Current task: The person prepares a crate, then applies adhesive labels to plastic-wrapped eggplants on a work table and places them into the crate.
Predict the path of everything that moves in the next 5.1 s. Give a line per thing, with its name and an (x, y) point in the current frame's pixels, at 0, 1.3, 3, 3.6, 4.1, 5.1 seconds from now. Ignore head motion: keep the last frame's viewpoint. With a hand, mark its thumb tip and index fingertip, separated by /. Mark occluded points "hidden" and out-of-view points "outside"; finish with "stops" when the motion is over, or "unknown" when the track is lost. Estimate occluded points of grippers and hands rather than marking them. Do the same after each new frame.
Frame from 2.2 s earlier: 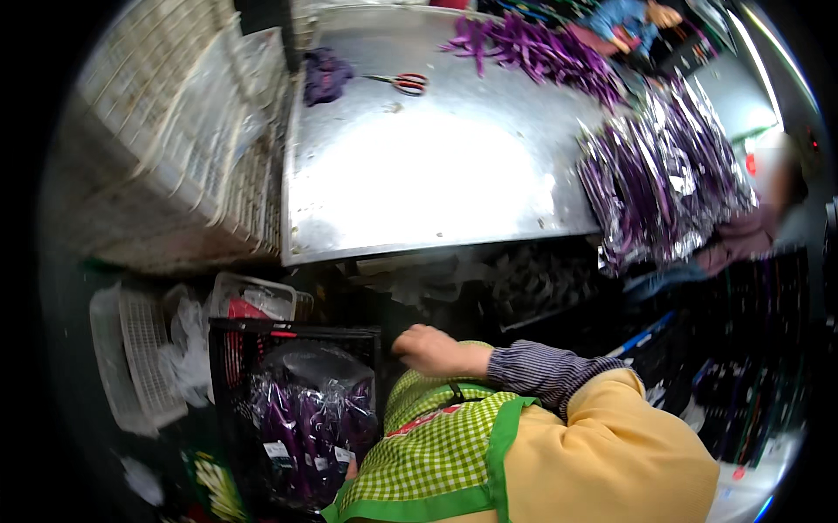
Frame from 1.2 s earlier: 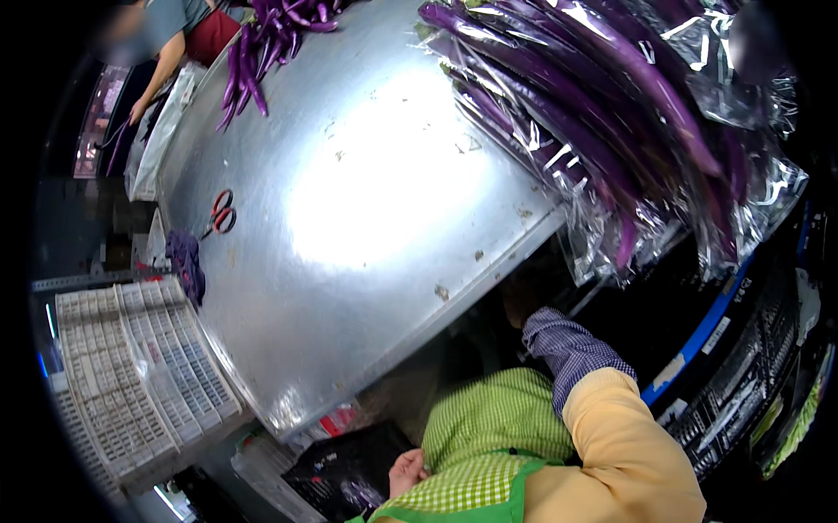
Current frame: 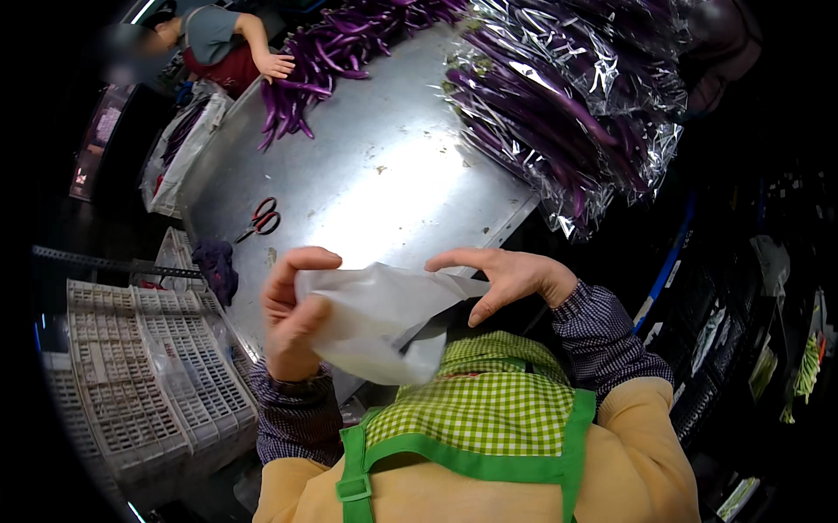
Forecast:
strip of adhesive labels: (377, 318) (503, 255) (459, 159) (357, 353) (328, 379) (336, 399)
plastic-wrapped pack of eggplants: hidden hidden (471, 107) (322, 311) (296, 334) (296, 334)
plastic-wrapped pack of eggplants: hidden hidden (491, 32) (404, 159) (397, 176) (397, 176)
left hand: (323, 300)/(328, 259) (491, 235)/(503, 214) (433, 127)/(461, 124) (333, 333)/(341, 326) (321, 370)/(313, 364) (333, 384)/(322, 382)
right hand: (477, 329)/(431, 273) (536, 257)/(532, 214) (527, 51)/(523, 46) (414, 191)/(433, 163) (332, 359)/(329, 339) (327, 387)/(320, 373)

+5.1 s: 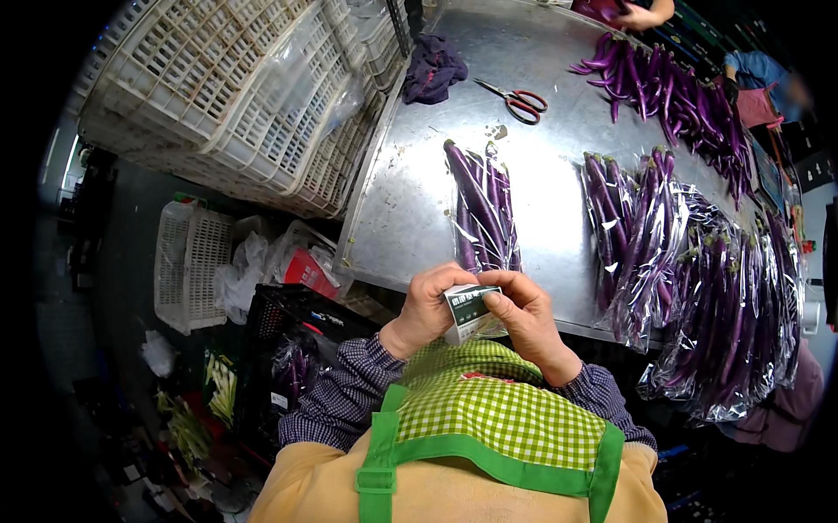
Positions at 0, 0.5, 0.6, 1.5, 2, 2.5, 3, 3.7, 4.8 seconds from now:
strip of adhesive labels: (469, 311) (470, 307) (469, 307) (469, 341) (432, 299) (525, 362) (501, 296) (506, 312) (513, 344)
plastic-wrapped pack of eggplants: (482, 220) (482, 220) (482, 220) (430, 213) (415, 203) stops
plastic-wrapped pack of eggplants: (647, 242) (647, 242) (647, 242) (647, 242) (650, 239) (500, 202) (497, 194) (497, 194) (461, 209)
left hand: (482, 298)/(477, 285) (483, 289)/(480, 276) (480, 291)/(476, 282) (476, 336)/(465, 328) (446, 300)/(445, 291) (536, 354)/(542, 339) (476, 257)/(488, 232) (516, 301)/(515, 287) (511, 342)/(502, 332)
right hand: (485, 298)/(482, 276) (484, 289)/(488, 281) (483, 288)/(489, 282) (468, 208)/(489, 193) (631, 264)/(659, 261) (513, 241)/(537, 225) (522, 333)/(510, 318) (521, 298)/(517, 283) (460, 217)/(480, 213)

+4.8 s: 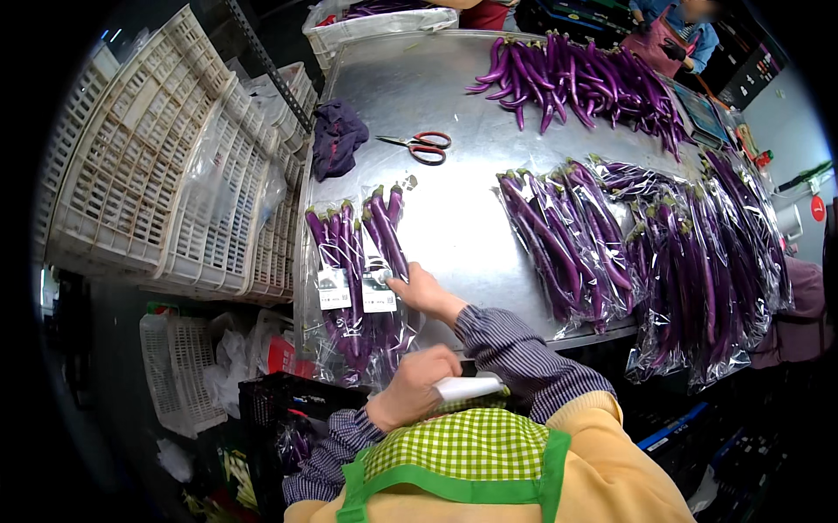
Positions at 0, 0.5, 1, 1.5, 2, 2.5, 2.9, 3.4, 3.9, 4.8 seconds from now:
strip of adhesive labels: (465, 388) (507, 345) (498, 332) (499, 332) (499, 373) (501, 341) (523, 343) (517, 338) (529, 339) (504, 357)
plastic-wrapped pack of eggplants: (537, 246) (527, 241) (491, 246) (491, 246) (468, 257) (440, 258) stops
plastic-wrapped pack of eggplants: (602, 235) (602, 235) (602, 235) (602, 235) (602, 235) (603, 236) (594, 225) (535, 250) stops
left hand: (464, 387)/(451, 381) (505, 337)/(499, 339) (494, 315)/(501, 311) (490, 325)/(487, 325) (492, 370)/(481, 364) (509, 331)/(499, 331) (532, 340)/(530, 332) (529, 321)/(524, 317) (537, 328)/(527, 324) (488, 358)/(483, 352)
right hand: (394, 278)/(414, 266) (532, 296)/(552, 269) (526, 297)/(516, 295) (509, 302)/(513, 297) (472, 247)/(480, 227) (604, 267)/(628, 259) (596, 250)/(614, 250) (523, 315)/(526, 301) (543, 324)/(540, 311) (515, 245)/(526, 233)

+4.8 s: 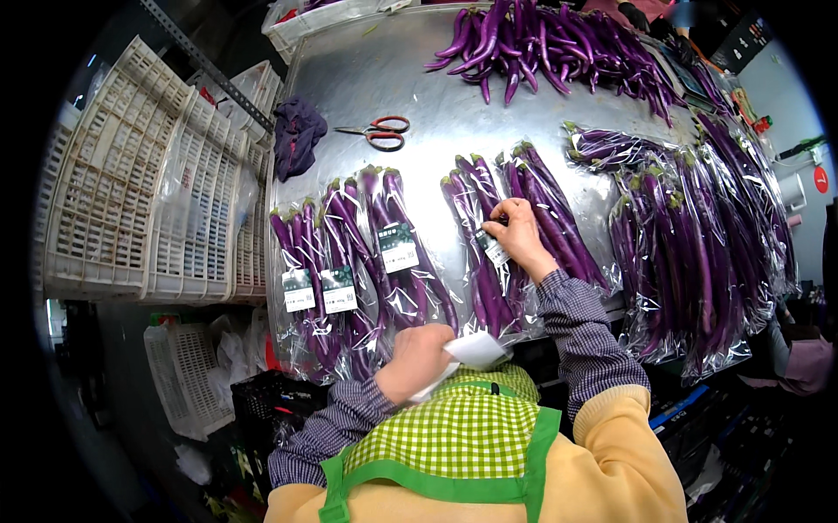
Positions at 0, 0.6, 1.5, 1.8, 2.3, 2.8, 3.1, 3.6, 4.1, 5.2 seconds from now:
strip of adhesive labels: (471, 350) (489, 398) (472, 374) (489, 315) (505, 327) (498, 324) (498, 345) (507, 352) (523, 329) (547, 343)
plastic-wrapped pack of eggplants: (487, 245) (455, 234) (354, 262) stops
plastic-wrapped pack of eggplants: (555, 218) (555, 218) (555, 218) (540, 219) (498, 245) (498, 245) (495, 252) (452, 259) stops
plastic-wrapped pack of eggplants: (615, 148) (615, 148) (615, 148) (615, 148) (615, 148) (615, 148) (615, 148) (615, 148) (608, 140) (535, 229)
left hand: (455, 352)/(449, 346) (482, 418)/(483, 404) (484, 367)/(471, 357) (485, 306)/(485, 296) (511, 311)/(497, 317) (500, 308)/(495, 316) (475, 353)/(460, 346) (513, 352)/(494, 347) (506, 324)/(508, 320) (547, 340)/(547, 330)
right hand: (484, 228)/(495, 213) (456, 235)/(481, 221) (442, 254)/(474, 211) (550, 280)/(573, 238) (524, 319)/(523, 289) (516, 306)/(518, 300) (497, 240)/(499, 233) (500, 192)/(522, 182) (585, 143)/(592, 157) (586, 271)/(579, 258)

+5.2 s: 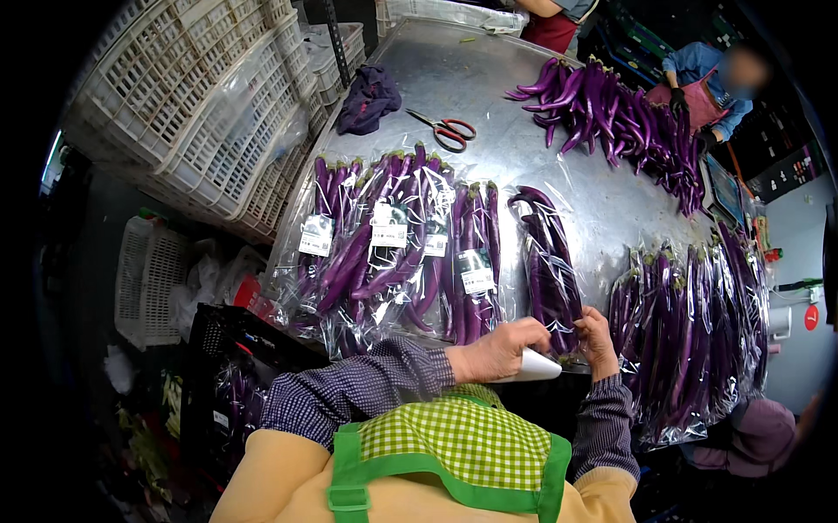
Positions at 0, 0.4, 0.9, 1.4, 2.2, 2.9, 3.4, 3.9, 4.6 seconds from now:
strip of adhesive labels: (536, 366) (553, 391) (551, 402) (560, 432) (530, 343) (512, 363) (513, 377) (519, 444) (550, 387)
plastic-wrapped pack of eggplants: (550, 268) (557, 268) (564, 266) (607, 322) (548, 280) (548, 280) (538, 289) (544, 224) (494, 240)
left hand: (536, 364)/(540, 355) (536, 379)/(542, 377) (534, 394)/(549, 395) (549, 411)/(561, 414) (537, 324)/(534, 320) (520, 360)/(510, 357) (508, 378)/(502, 372) (513, 453)/(525, 447) (556, 386)/(555, 381)
right hand: (579, 322)/(576, 309) (558, 336)/(576, 320) (589, 325)/(590, 317) (639, 252)/(633, 236) (545, 326)/(542, 316) (550, 329)/(550, 324) (531, 301)/(563, 293) (549, 216)/(543, 224) (675, 340)/(687, 348)

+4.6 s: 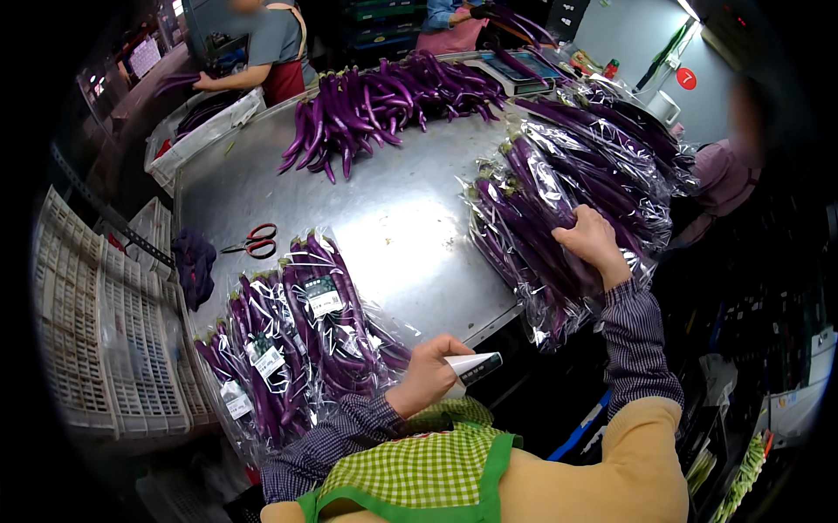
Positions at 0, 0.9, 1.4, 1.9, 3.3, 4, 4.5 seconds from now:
strip of adhesive labels: (471, 369) (444, 359) (441, 363) (442, 364) (467, 408) (484, 408) (469, 376)
plastic-wrapped pack of eggplants: (560, 216) (412, 282) (412, 282) (412, 282) (424, 288) (334, 305) (334, 305)
left hand: (476, 364)/(470, 361) (450, 344)/(451, 336) (451, 349)/(446, 337) (446, 346)/(439, 339) (482, 426)/(468, 417) (486, 409)/(495, 395) (472, 371)/(476, 352)
right hand: (557, 231)/(578, 224) (465, 329)/(453, 317) (450, 353)/(448, 336) (444, 343)/(441, 331) (414, 283)/(425, 278) (429, 233)/(445, 190) (622, 135)/(628, 127)

